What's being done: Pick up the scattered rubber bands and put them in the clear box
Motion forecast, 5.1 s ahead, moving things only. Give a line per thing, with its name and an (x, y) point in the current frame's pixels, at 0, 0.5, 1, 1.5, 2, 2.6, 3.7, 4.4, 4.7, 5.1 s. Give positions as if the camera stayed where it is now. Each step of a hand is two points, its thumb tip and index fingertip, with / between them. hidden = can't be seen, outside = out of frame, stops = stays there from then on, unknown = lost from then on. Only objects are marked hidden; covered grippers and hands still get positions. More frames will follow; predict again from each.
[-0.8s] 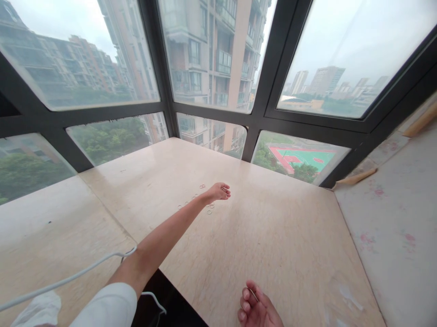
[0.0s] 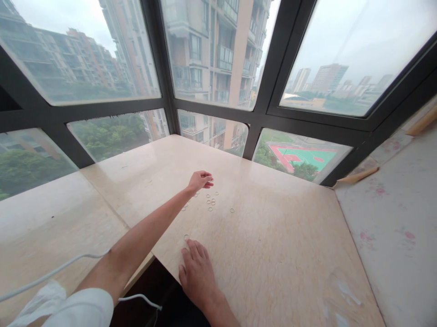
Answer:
left hand: (218, 178)/(215, 178) (188, 176)/(185, 174) (176, 185)/(174, 183) (201, 187)/(199, 182) (192, 218)/(194, 209) (179, 207)/(182, 200) (185, 221)/(189, 208) (194, 229)/(202, 216) (188, 218)/(194, 214) (187, 210)/(191, 205)
right hand: (185, 267)/(181, 252) (185, 265)/(179, 254) (187, 261)/(179, 258) (189, 260)/(179, 258) (190, 259)/(181, 257) (190, 259)/(182, 257) (215, 204)/(211, 198) (205, 220)/(199, 216) (213, 231)/(207, 227) (235, 248)/(230, 241)

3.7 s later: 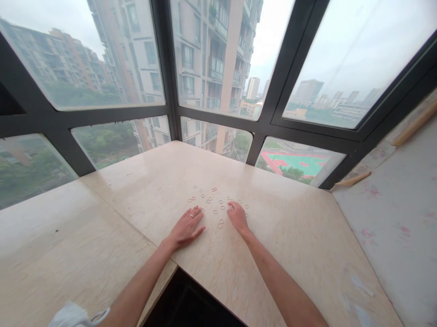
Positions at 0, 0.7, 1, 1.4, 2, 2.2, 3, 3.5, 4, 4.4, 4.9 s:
left hand: (204, 228)/(205, 214) (216, 235)/(222, 222) (209, 225)/(213, 221) (204, 216)/(207, 212) (218, 210)/(217, 204) (212, 198)/(212, 194) (205, 202)/(207, 200) (231, 214)/(237, 213) (211, 211)/(213, 207) (195, 210)/(197, 208) (192, 208)/(190, 203)
right hand: (230, 210)/(225, 204) (225, 226)/(218, 222) (235, 237)/(228, 233) (260, 251)/(253, 245) (261, 259)/(253, 257) stops

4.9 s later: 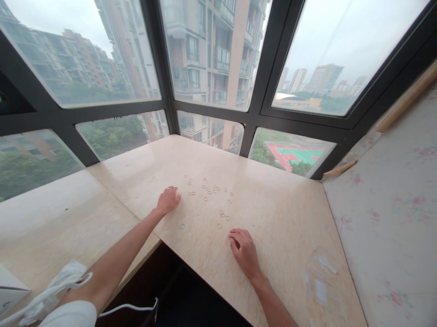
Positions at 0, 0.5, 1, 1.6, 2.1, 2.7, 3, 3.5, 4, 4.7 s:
left hand: (179, 194)/(178, 190) (190, 198)/(189, 201) (191, 198)/(189, 201) (245, 225)/(249, 221) (250, 241)/(254, 240) (243, 254)/(250, 256) (237, 264)/(244, 269) (220, 217)/(226, 212) (212, 209)/(214, 201) (222, 217)/(223, 221)
right hand: (234, 238)/(227, 237) (233, 238)/(227, 238) (233, 238)/(227, 237) (243, 233)/(239, 235) (265, 269)/(258, 263) outside/(266, 321) outside (282, 290)/(280, 293) stops

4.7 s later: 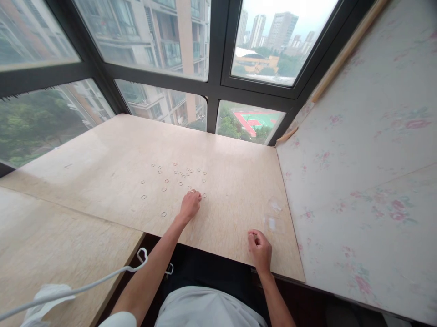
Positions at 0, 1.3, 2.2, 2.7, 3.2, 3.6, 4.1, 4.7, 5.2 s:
dark rubber band: (205, 195) (205, 195) (206, 192) (210, 202) (266, 218) (275, 214) hidden hidden hidden
reddish-brown rubber band: (200, 196) (253, 212) hidden hidden hidden hidden hidden hidden hidden
left hand: (200, 197)/(201, 200) (251, 212)/(252, 216) (237, 226)/(237, 230) (237, 224)/(238, 229) (239, 227)/(238, 232) (239, 227)/(239, 232) (238, 227)/(238, 231) (205, 200)/(206, 202) (189, 188)/(190, 190)
right hand: (251, 234)/(249, 234) (252, 237)/(247, 235) (203, 190)/(205, 188) (208, 201)/(210, 202) (266, 218)/(265, 220) (277, 216)/(275, 215) (261, 245)/(258, 241) (261, 242)/(260, 239) (262, 241)/(261, 238)

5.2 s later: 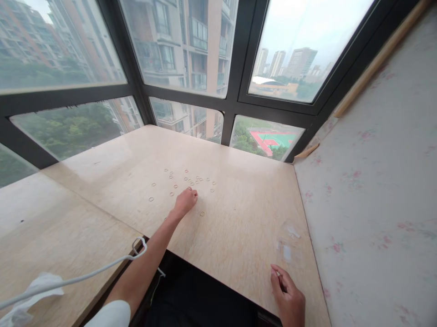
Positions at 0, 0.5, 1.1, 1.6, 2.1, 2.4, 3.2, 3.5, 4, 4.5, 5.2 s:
left hand: (196, 196)/(197, 199) (200, 200)/(200, 201) (285, 240)/(286, 241) (250, 233)/(253, 234) (236, 238)/(239, 241) (233, 239)/(235, 243) (233, 243)/(239, 242) (234, 243)/(239, 243) (236, 238)/(240, 240) stops
right hand: (273, 274)/(272, 270) (277, 271)/(273, 268) (279, 269)/(273, 265) (278, 271)/(273, 267) (243, 236)/(237, 237) (204, 189)/(204, 189) (202, 195)/(204, 192) (202, 198)/(204, 197) (249, 210)/(251, 213) (295, 242)/(293, 245) (258, 257)/(252, 253)

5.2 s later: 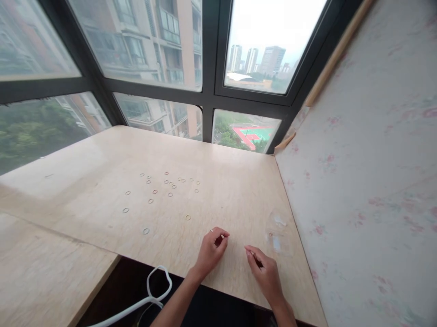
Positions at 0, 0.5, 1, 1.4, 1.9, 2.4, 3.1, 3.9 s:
left hand: (225, 238)/(229, 239) (191, 195)/(194, 194) (182, 183)/(183, 187) (185, 188)/(185, 190) (219, 196)/(218, 198) (269, 228)/(271, 231) (242, 226)/(247, 226) (227, 231)/(233, 230)
right hand: (248, 253)/(243, 250) (247, 254)/(243, 251) (246, 255)/(243, 252) (247, 255)/(243, 252) (248, 255)/(243, 251) (250, 254)/(243, 249) (250, 252)/(244, 250) (173, 215)/(173, 217)

